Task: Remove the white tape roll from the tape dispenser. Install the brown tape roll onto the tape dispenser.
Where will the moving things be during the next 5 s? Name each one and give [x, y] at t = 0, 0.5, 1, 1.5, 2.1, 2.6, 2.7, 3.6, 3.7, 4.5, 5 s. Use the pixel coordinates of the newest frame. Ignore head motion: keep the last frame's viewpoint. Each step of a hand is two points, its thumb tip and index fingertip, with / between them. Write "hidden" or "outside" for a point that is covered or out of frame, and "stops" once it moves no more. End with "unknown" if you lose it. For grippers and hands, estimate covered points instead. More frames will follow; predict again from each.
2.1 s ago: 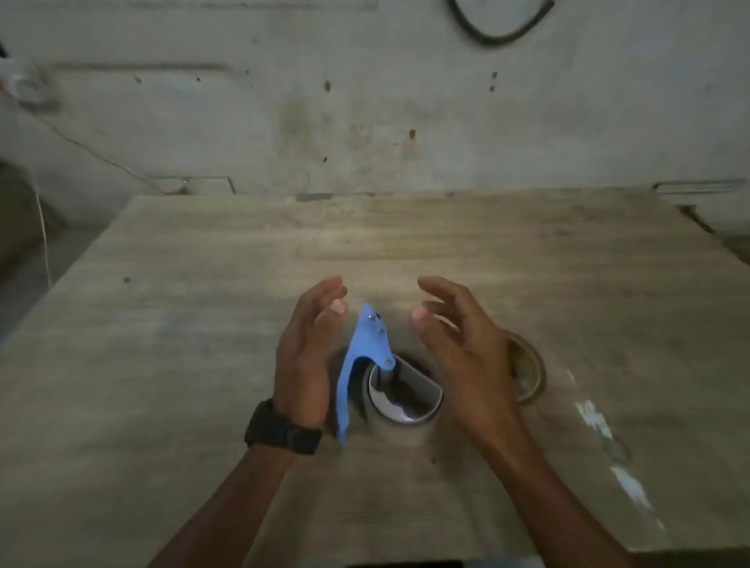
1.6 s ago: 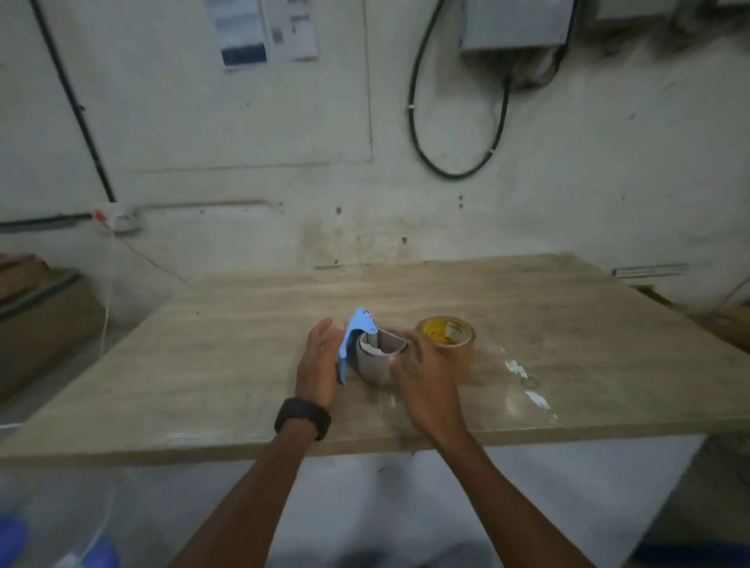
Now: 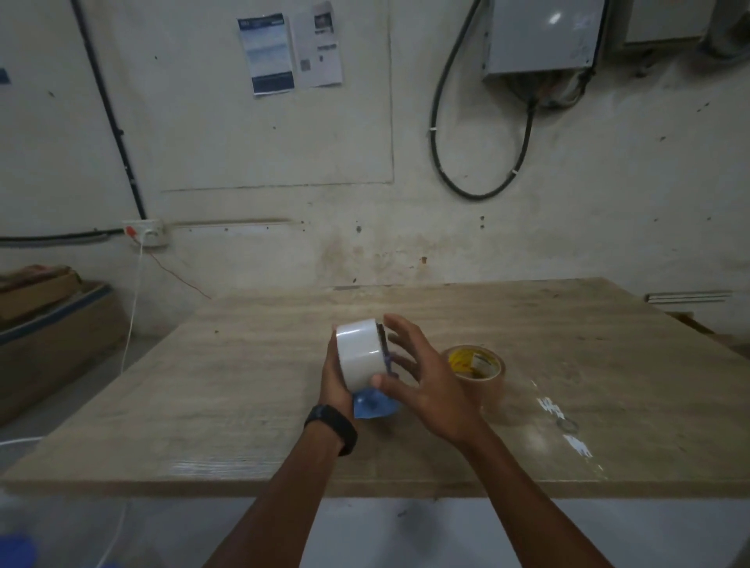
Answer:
blue tape dispenser: [368, 384] [378, 397] [380, 404] [378, 406] [367, 388] [362, 383] [363, 384] stops
white tape roll: [362, 355] [377, 366] [381, 368] [380, 371] [405, 364] [417, 356] [423, 352] [540, 289] [540, 300] [556, 330] [556, 331]
left hand: [345, 333]/[374, 346] [360, 339]/[377, 361] [356, 345]/[381, 361] [353, 348]/[380, 359] [343, 354]/[364, 365] [343, 357]/[367, 360] [344, 356]/[370, 362] [354, 353]/[375, 356] stops
right hand: [368, 378]/[388, 315] [389, 360]/[386, 341] [376, 388]/[389, 334] [384, 371]/[392, 332] [421, 349]/[413, 332] [446, 344]/[417, 348] [458, 345]/[417, 346] [545, 277]/[560, 279] [532, 291]/[566, 284] [530, 327]/[564, 329] [533, 332]/[578, 324]

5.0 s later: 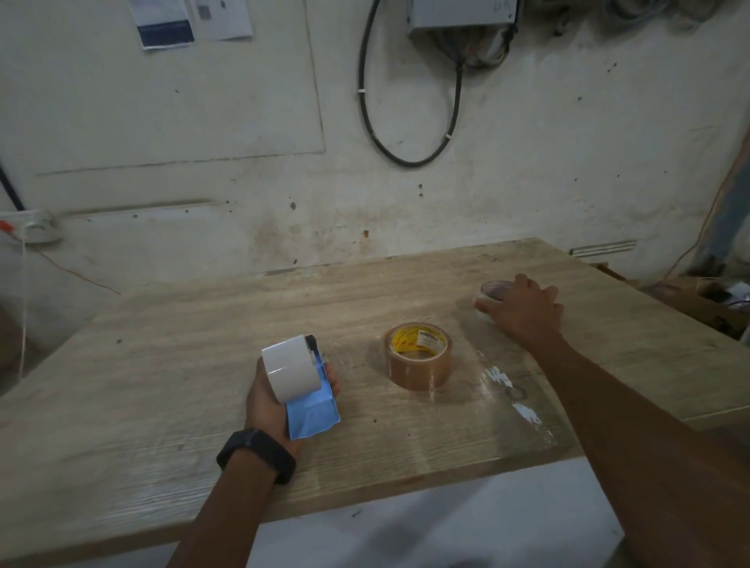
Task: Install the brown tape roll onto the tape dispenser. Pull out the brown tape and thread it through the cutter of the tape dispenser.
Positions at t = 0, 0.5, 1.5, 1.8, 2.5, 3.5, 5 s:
blue tape dispenser: [301, 386] [301, 386] [303, 386] [302, 384] [306, 386] [321, 355] [321, 371]
brown tape roll: [417, 355] [417, 355] [412, 352] [414, 353] [408, 319] [384, 342] [337, 371]
left hand: [280, 351]/[315, 352] [281, 350]/[315, 352] [281, 346]/[316, 352] [282, 347]/[314, 354] [284, 348]/[320, 356] [296, 306]/[314, 318] [294, 318]/[334, 326]
right hand: [476, 300]/[519, 286] [463, 290]/[470, 289] [388, 356]/[421, 314] [393, 356]/[426, 316] [426, 311]/[407, 304] [406, 324]/[380, 322] [357, 360]/[343, 344]

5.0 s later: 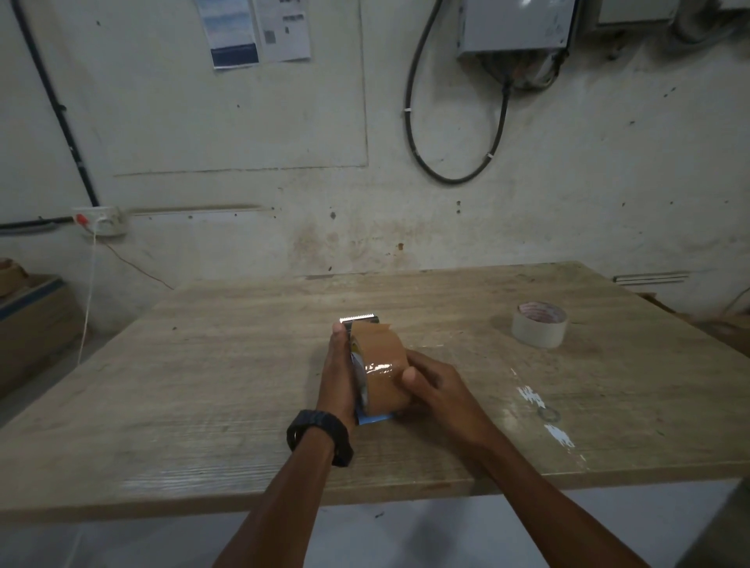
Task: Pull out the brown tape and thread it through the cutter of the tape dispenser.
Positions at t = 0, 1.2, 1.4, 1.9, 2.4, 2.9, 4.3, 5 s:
brown tape roll: [380, 370] [382, 372] [382, 372] [384, 372] [385, 376] [389, 371] [393, 386] [403, 389]
left hand: [337, 320]/[372, 332] [345, 317]/[373, 331] [346, 318]/[374, 332] [340, 319]/[374, 331] [346, 318]/[378, 327] [354, 317]/[378, 325] [364, 333]/[384, 334] [389, 341]/[385, 326]
right hand: [396, 363]/[381, 348] [371, 326]/[373, 321] [367, 323]/[366, 322] [371, 317]/[371, 321] [382, 324]/[377, 315] [395, 299]/[386, 296] [395, 310]/[394, 320] [390, 297]/[389, 306]

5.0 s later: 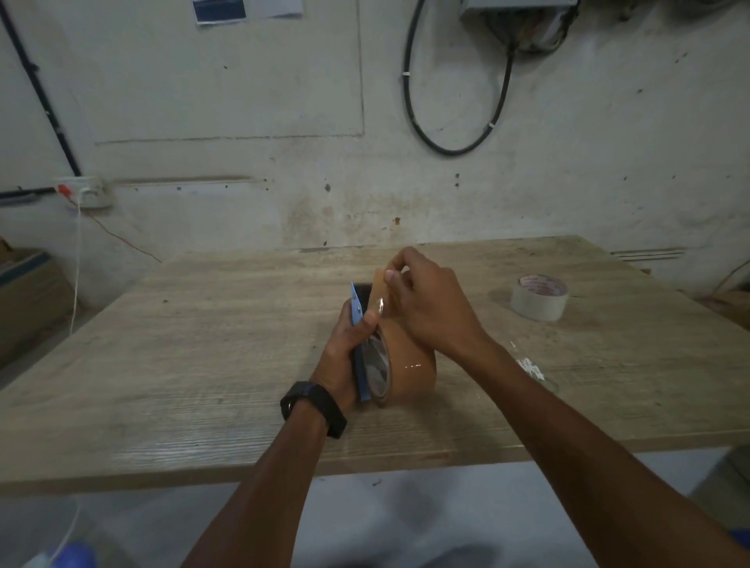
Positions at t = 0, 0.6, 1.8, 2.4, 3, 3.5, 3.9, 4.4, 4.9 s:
blue tape dispenser: [368, 342] [374, 330] [368, 319] [369, 319] [367, 318] [365, 320] [368, 321] [363, 323] [369, 325]
left hand: [389, 311]/[383, 298] [409, 326]/[388, 287] [402, 339]/[361, 291] [399, 335]/[366, 290] [401, 334]/[372, 291] [403, 340]/[371, 302] [401, 327]/[374, 297] [390, 315]/[371, 286] [395, 320]/[376, 293]
right hand: [390, 266]/[388, 276] [397, 261]/[396, 265] [419, 289]/[413, 296] [413, 269]/[409, 276] [400, 267]/[398, 272] [391, 282]/[384, 275] [395, 265]/[391, 267] [382, 284]/[378, 277] [399, 268]/[396, 275]

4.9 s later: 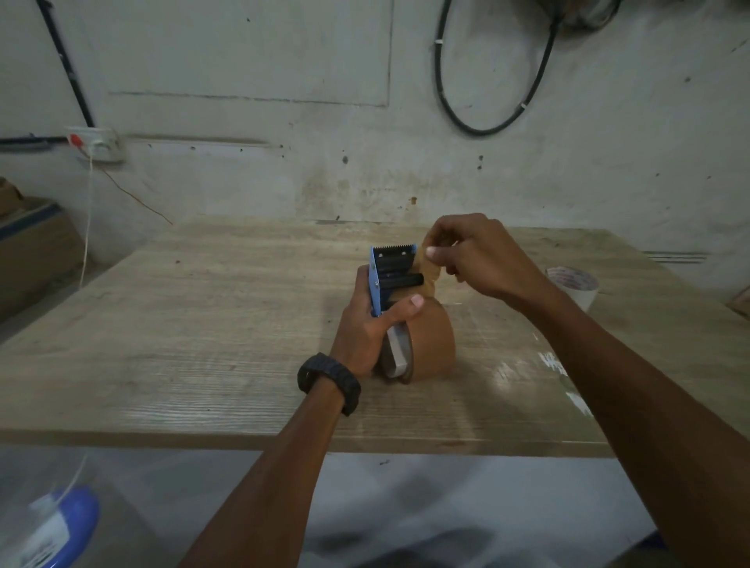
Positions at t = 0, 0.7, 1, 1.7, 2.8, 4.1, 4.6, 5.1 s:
left hand: [422, 300]/[401, 270] [424, 305]/[399, 269] [403, 281]/[399, 273] [387, 265]/[395, 268] [387, 261]/[420, 279] [372, 261]/[413, 278] [378, 257]/[398, 265] [370, 264]/[403, 272]
right hand: [429, 246]/[425, 253] [402, 282]/[417, 259] [427, 269]/[426, 269] [406, 270]/[408, 262] [436, 253]/[430, 253] [444, 258]/[435, 254] [413, 253]/[412, 237] [418, 264]/[410, 253]

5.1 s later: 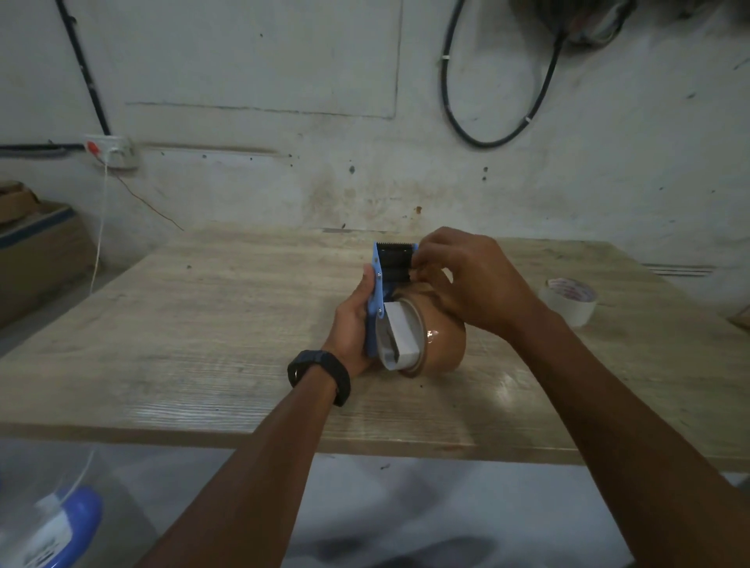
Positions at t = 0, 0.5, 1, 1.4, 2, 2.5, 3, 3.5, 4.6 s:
blue tape dispenser: [393, 301] [406, 313] [406, 317] [408, 319] [403, 319] [399, 314] [402, 317] [403, 316] [399, 322]
brown tape roll: [435, 334] [448, 347] [449, 349] [451, 348] [443, 351] [436, 345] [440, 348] [441, 347] [436, 357]
left hand: [375, 272]/[406, 281] [395, 256]/[423, 276] [389, 263]/[419, 276] [393, 264]/[423, 278] [394, 269]/[426, 280] [391, 265]/[419, 280] [390, 268]/[422, 284] [398, 264]/[430, 285] [393, 266]/[425, 281]
right hand: [421, 274]/[413, 263] [420, 269]/[421, 263] [435, 263]/[429, 269] [435, 269]/[427, 268] [433, 263]/[420, 259] [431, 252]/[434, 258] [430, 274]/[419, 263] [417, 272]/[416, 271] [416, 280]/[413, 269]

